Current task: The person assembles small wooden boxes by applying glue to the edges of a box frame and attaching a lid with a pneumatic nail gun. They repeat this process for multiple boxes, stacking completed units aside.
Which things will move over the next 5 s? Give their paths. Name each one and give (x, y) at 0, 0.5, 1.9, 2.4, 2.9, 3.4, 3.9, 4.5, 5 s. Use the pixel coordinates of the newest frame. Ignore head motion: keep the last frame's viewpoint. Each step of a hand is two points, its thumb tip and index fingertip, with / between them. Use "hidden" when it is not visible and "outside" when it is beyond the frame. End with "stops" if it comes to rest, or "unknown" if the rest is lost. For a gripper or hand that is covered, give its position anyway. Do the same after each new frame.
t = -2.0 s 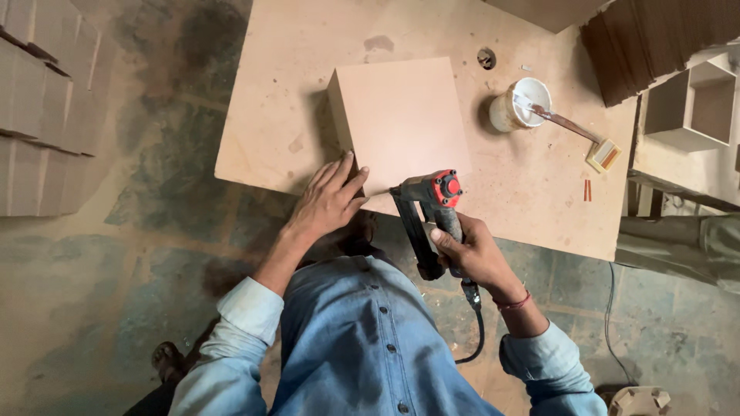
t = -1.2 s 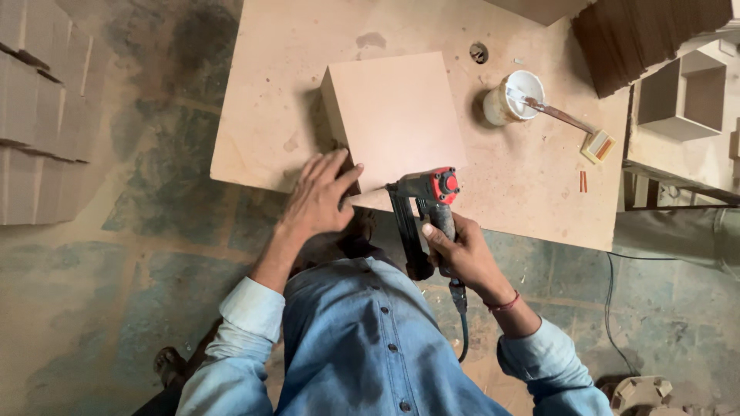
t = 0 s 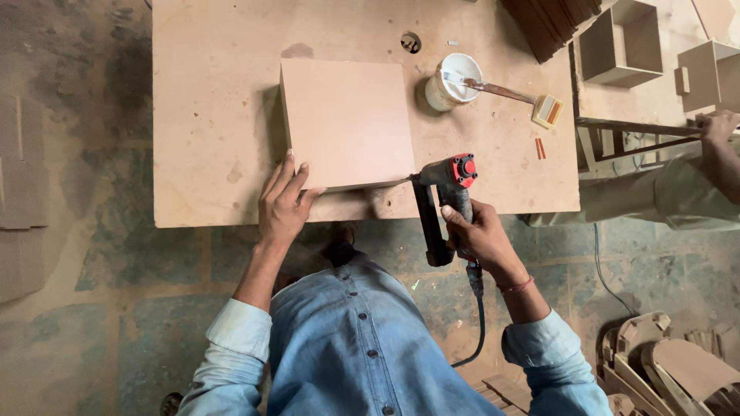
square wooden box: (346, 125) (349, 125) (359, 125) (355, 135) (349, 145) (362, 141) (346, 134) (320, 147) (323, 135)
pneumatic nail gun: (446, 206) (403, 210) (359, 215) (481, 179) (496, 156) stops
wooden glue spreader stick: (495, 89) (495, 89) (495, 89) (495, 89) (495, 89) (495, 89) (495, 89) (495, 104) (469, 119)
left hand: (321, 190)/(305, 166) (318, 191)/(309, 168) (309, 185)/(320, 169) (298, 194)/(301, 175) (302, 143)/(291, 135) (310, 151)/(314, 147) (297, 118)/(270, 95) (274, 141)/(261, 114) (274, 133)/(266, 93)
right hand: (443, 208)/(452, 223) (406, 215)/(413, 226) (371, 221)/(376, 230) (495, 169)/(475, 176) (430, 156)/(431, 141) (425, 122)/(400, 125) (416, 123)/(391, 114) (475, 119)/(476, 101) (469, 143)/(465, 140)

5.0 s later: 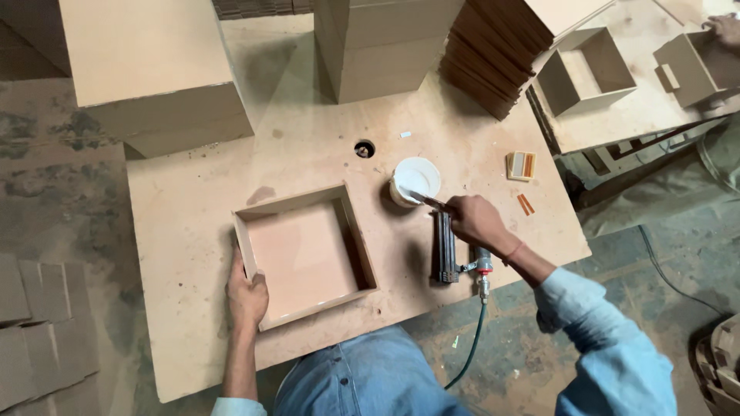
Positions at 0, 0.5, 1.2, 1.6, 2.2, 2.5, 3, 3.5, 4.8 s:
square wooden box: (304, 255) (298, 254) (307, 241) (307, 239) (304, 234) (303, 243) (307, 241) (297, 250) (313, 254)
wooden glue spreader stick: (437, 205) (456, 236) (394, 261) (394, 277) (384, 310) (382, 287) (372, 293) (379, 288) (345, 329)
left hand: (258, 271)/(243, 238) (244, 248)/(241, 211) (252, 227)/(250, 196) (253, 226)/(250, 196) (256, 241)/(242, 224) (259, 274)/(237, 261) (262, 278)/(262, 237) (319, 299)/(317, 294) (268, 322)/(258, 307)
right hand: (453, 215)/(449, 211) (465, 243)/(455, 242) (413, 270)/(396, 252) (427, 280)/(397, 264) (406, 313)/(392, 296) (402, 303)/(390, 278) (398, 309)/(386, 281) (397, 306)/(392, 281) (369, 352)/(358, 321)

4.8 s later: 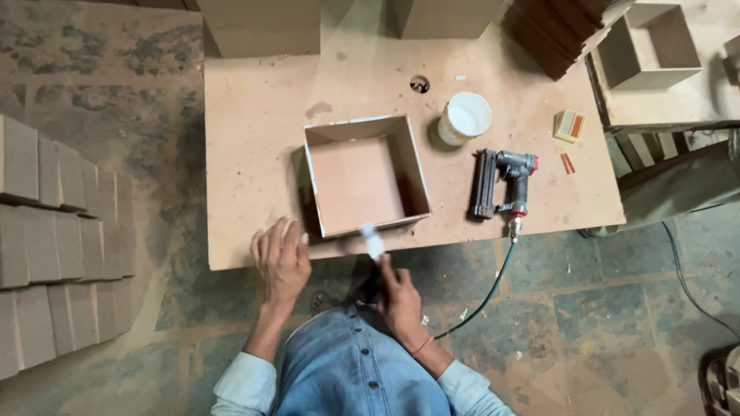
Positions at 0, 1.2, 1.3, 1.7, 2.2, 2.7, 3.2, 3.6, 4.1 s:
wooden glue spreader stick: (377, 251) (503, 130) stops
square wooden lid panel: hidden outside outside outside (400, 143) (355, 163) (360, 161) (365, 161) (368, 162)
left hand: (304, 238)/(297, 221) (339, 251)/(330, 229) (334, 254)/(323, 230) (340, 237)/(328, 216) (379, 236)/(323, 181) (341, 222)/(299, 188) (337, 223)/(301, 189) (331, 225)/(313, 200) (334, 223)/(318, 201)
right hand: (390, 290)/(385, 256) (536, 19)/outside outside (617, 30)/(617, 30) (457, 174)/(458, 156) (409, 180)/(417, 164) (420, 185)/(425, 170) (423, 210)/(425, 199) (513, 193)/(538, 190)

